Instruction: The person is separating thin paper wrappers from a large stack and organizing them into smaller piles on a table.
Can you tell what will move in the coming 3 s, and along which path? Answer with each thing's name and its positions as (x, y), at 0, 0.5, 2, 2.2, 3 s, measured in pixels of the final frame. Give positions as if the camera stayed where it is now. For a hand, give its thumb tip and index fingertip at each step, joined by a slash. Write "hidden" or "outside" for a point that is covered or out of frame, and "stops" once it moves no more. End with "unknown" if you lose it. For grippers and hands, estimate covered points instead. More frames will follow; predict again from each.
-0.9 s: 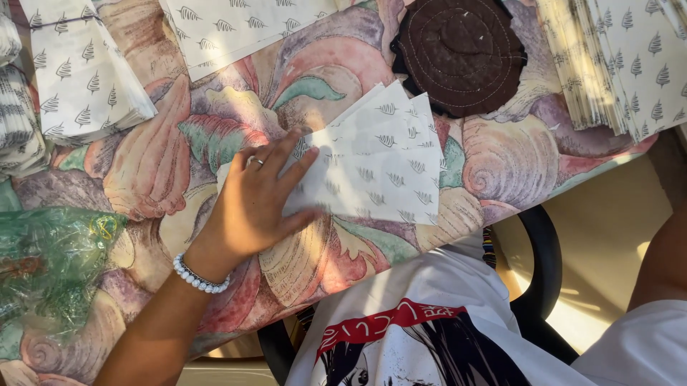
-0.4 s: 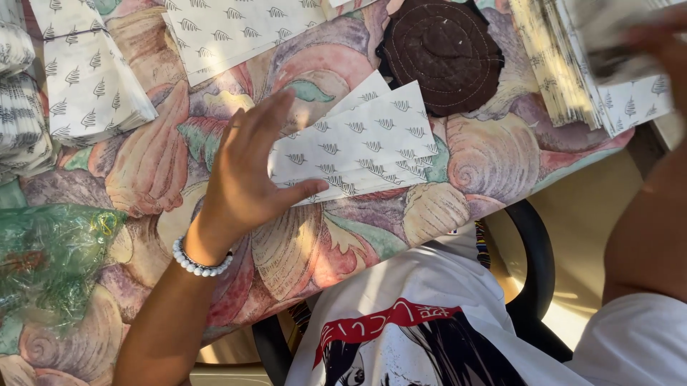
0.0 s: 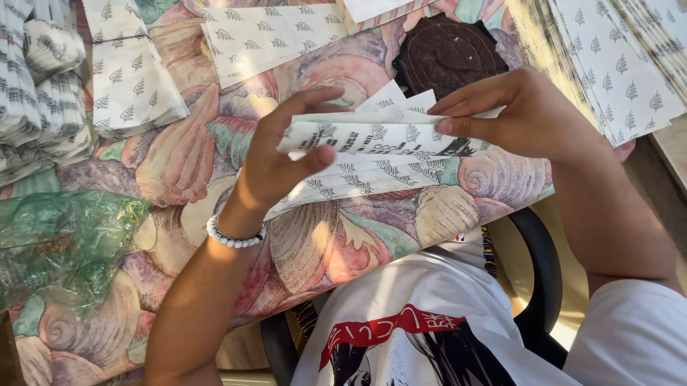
bunch of white leaf-print wrappers: (381, 135) (354, 113) (508, 95) (522, 112) hidden
single white leaf-print wrapper: hidden hidden (329, 151) (342, 158) (370, 171)
left hand: (334, 147)/(338, 93) (272, 91)/(279, 81) (273, 148)/(272, 144) (286, 180)/(296, 177) (312, 194)/(311, 173)
right hand: (444, 129)/(438, 123) (434, 123)/(431, 120) (572, 75)/(587, 61) (614, 84)/(610, 69) unknown

